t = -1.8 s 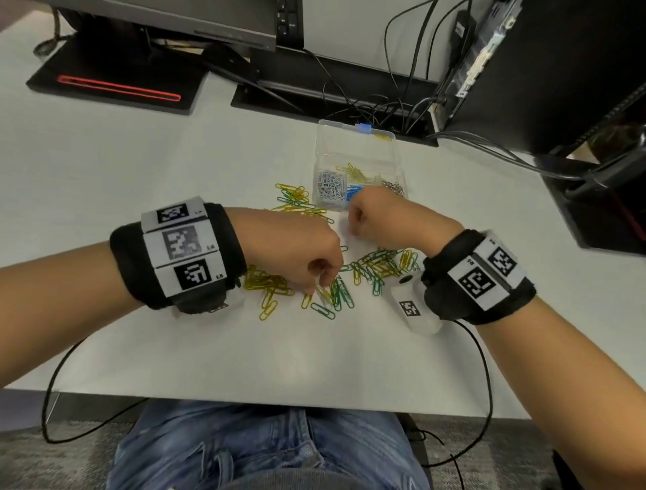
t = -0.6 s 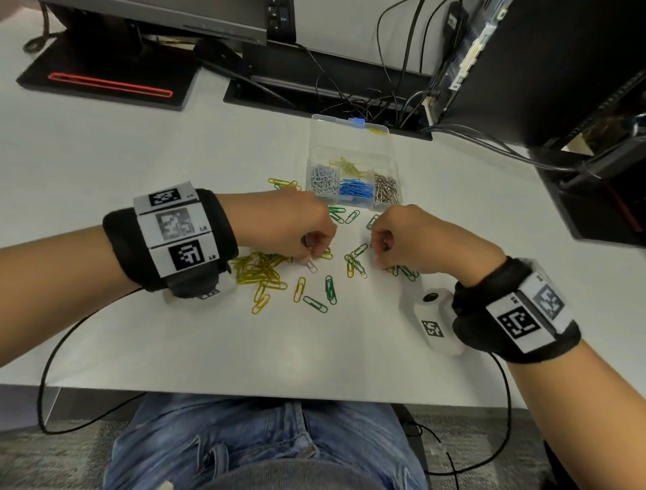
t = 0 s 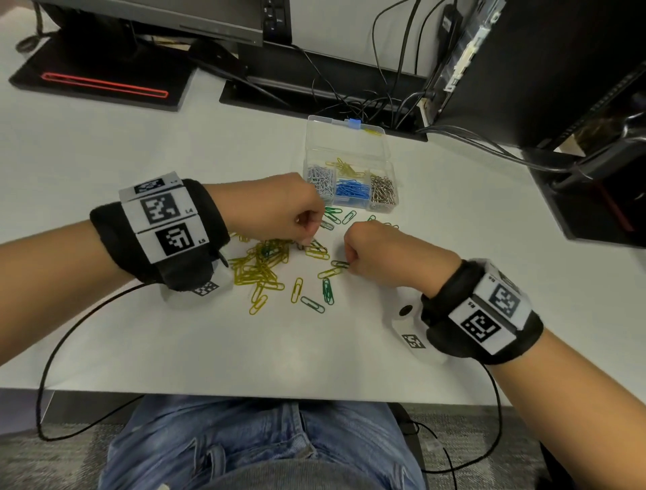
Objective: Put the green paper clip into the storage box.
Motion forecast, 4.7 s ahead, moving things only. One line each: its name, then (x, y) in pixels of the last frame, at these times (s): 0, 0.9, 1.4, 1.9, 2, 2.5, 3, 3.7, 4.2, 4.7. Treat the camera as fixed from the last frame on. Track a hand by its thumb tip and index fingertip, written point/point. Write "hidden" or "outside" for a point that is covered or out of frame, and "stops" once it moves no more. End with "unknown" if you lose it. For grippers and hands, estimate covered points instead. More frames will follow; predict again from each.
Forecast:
pile of yellow and green paper clips: (271, 265) (271, 265) (271, 265) (271, 265) (271, 265) (271, 265) (271, 265) (271, 265) (279, 246) (309, 252)
left hand: (310, 236)/(309, 236) (320, 209)/(333, 190) (318, 176)/(320, 157) (311, 248)/(315, 243) (296, 251)/(302, 251) (306, 218)/(308, 210) (252, 213)/(250, 186) (267, 243)/(281, 204) (269, 246)/(290, 202) (279, 279)/(299, 220)
right hand: (353, 258)/(352, 255) (363, 251)/(360, 250) (385, 187)/(384, 193) (333, 226)/(328, 216) (331, 224)/(327, 214) (341, 231)/(338, 239) (311, 238)/(305, 244) (335, 184)/(338, 178) (393, 238)/(395, 199) (347, 266)/(333, 226)

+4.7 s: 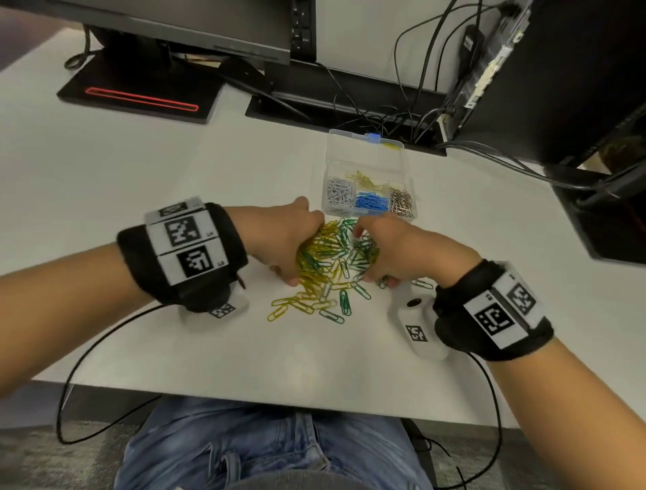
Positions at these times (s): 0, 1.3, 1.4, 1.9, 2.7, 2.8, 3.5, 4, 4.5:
linked green paper clips: hidden hidden hidden (333, 225) (335, 220) (321, 213) (308, 173) (373, 166) hidden
left hand: (298, 288)/(318, 230) (272, 255)/(284, 207) (279, 261)/(292, 214) (290, 264)/(305, 227) (333, 227)/(336, 215) (323, 217)/(325, 207) (305, 175)/(306, 170) (369, 170)/(369, 163) (325, 195)/(330, 193)
right hand: (365, 278)/(352, 237) (309, 248)/(290, 229) (312, 236)/(298, 232) (331, 213)/(331, 208) (344, 214)/(342, 205) (352, 198)/(353, 191) (377, 154)/(375, 147) (400, 147)/(400, 143) (405, 250)/(399, 230)

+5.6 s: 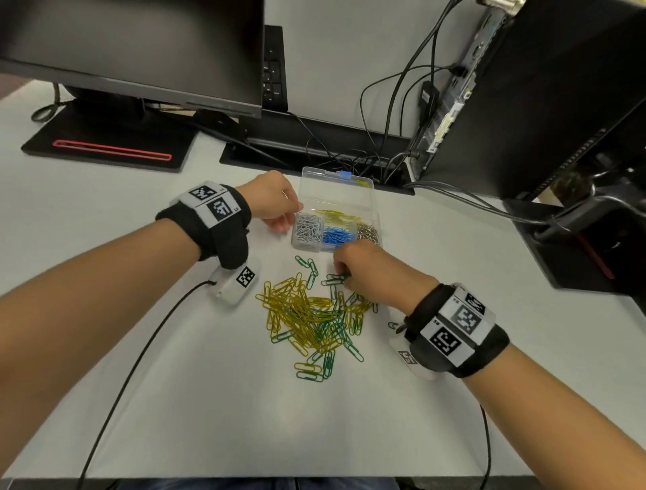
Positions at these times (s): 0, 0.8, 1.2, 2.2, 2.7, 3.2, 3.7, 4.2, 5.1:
left hand: (300, 206)/(296, 211) (304, 227)/(303, 216) (304, 228)/(303, 216) (303, 227)/(303, 218) (303, 228)/(303, 218) (303, 228)/(303, 216) (300, 227)/(301, 217) (301, 227)/(303, 217) (289, 232)/(287, 230)
right hand: (354, 272)/(343, 276) (349, 204)/(348, 204) (352, 211)/(352, 210) (380, 287)/(376, 289) (367, 282)/(364, 287) (349, 259)/(351, 253) (346, 292)/(352, 282) (351, 276)/(351, 279) (400, 324)/(396, 310)

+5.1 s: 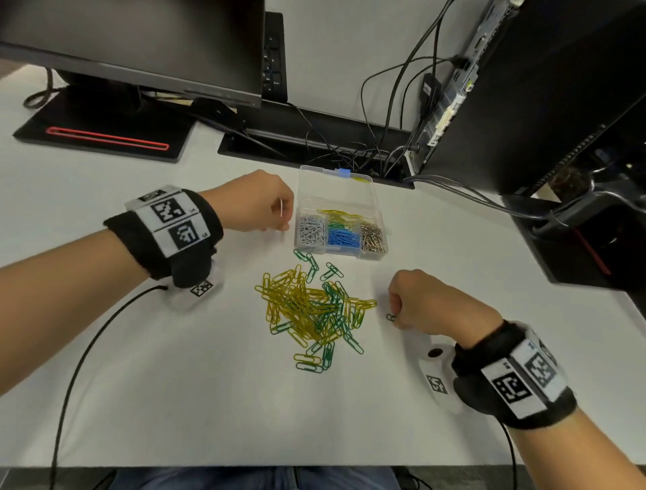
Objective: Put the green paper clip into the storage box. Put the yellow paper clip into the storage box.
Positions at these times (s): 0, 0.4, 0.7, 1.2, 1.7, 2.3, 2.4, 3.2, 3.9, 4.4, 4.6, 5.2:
yellow paper clip: (360, 180) (360, 180) (360, 180) (360, 180) (360, 180) (360, 180) (358, 184) (332, 209) hidden hidden hidden hidden
green paper clip: hidden hidden hidden hidden hidden hidden hidden hidden hidden (312, 272) (313, 273) (342, 210)
left hand: (288, 223)/(286, 222) (295, 256)/(315, 248) (295, 253)/(298, 257) (325, 227)/(321, 231) (307, 181)/(292, 180) (305, 197)/(298, 190) (305, 197)/(298, 190) (306, 199)/(298, 188) (314, 264)/(315, 252) (311, 263)/(310, 262) (313, 264)/(306, 266) (341, 205)/(337, 205)
right hand: (399, 316)/(395, 303) (368, 246)/(369, 251) (348, 212)/(350, 207) (380, 192)/(377, 194) (379, 182)/(362, 174) (366, 186)/(359, 180) (360, 192)/(355, 188) (343, 239)/(334, 234) (325, 272)/(325, 270) (349, 244)/(349, 249) (347, 213)/(347, 215) (361, 266)/(361, 264)

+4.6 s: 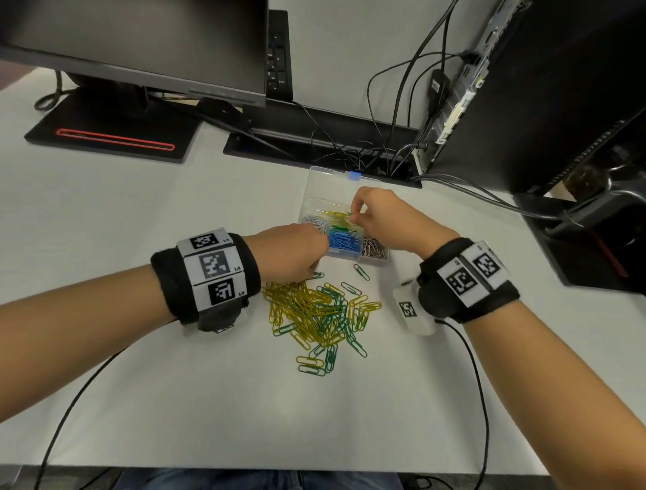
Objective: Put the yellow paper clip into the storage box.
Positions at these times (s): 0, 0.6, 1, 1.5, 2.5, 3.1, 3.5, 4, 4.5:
green paper clip: (317, 275) (347, 210) hidden hidden hidden hidden hidden hidden hidden
left hand: (316, 265)/(310, 268) (346, 206)/(341, 205) (327, 248)/(327, 243) (318, 278)/(320, 274) (336, 223)/(337, 205) (323, 314)/(322, 302) (314, 295)/(316, 288) (307, 287)/(309, 276) (298, 273)/(303, 281)
right hand: (351, 214)/(352, 216) (366, 268)/(365, 266) (371, 270)/(368, 274) (355, 219)/(360, 209) (355, 253)/(359, 260) (361, 323)/(362, 306) (350, 316)/(332, 296) (344, 315)/(321, 285) (349, 280)/(350, 282)

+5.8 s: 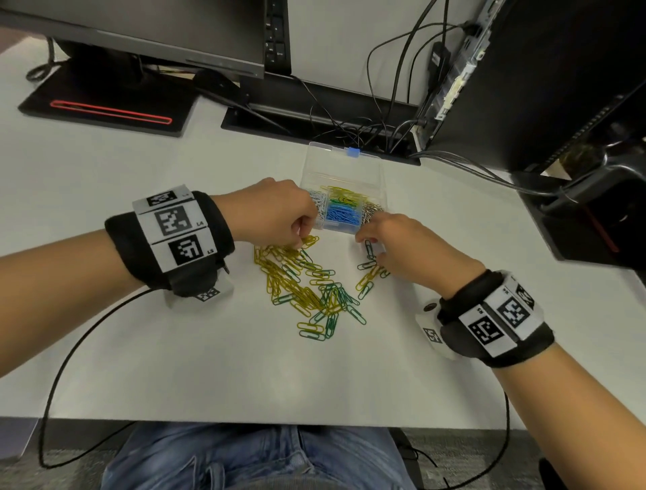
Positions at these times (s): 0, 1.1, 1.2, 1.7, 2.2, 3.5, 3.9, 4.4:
green paper clip: (366, 265) (366, 265) (366, 265) (366, 265) (366, 265) (359, 263) (352, 186) hidden
left hand: (305, 237)/(305, 234) (306, 190)/(299, 201) stops
right hand: (385, 252)/(355, 238) (370, 231)/(361, 237) (371, 212)/(363, 213) (348, 188)/(344, 184) (343, 193)/(343, 195) (365, 257)/(364, 257) (352, 188)/(354, 185) (338, 250)/(313, 247)

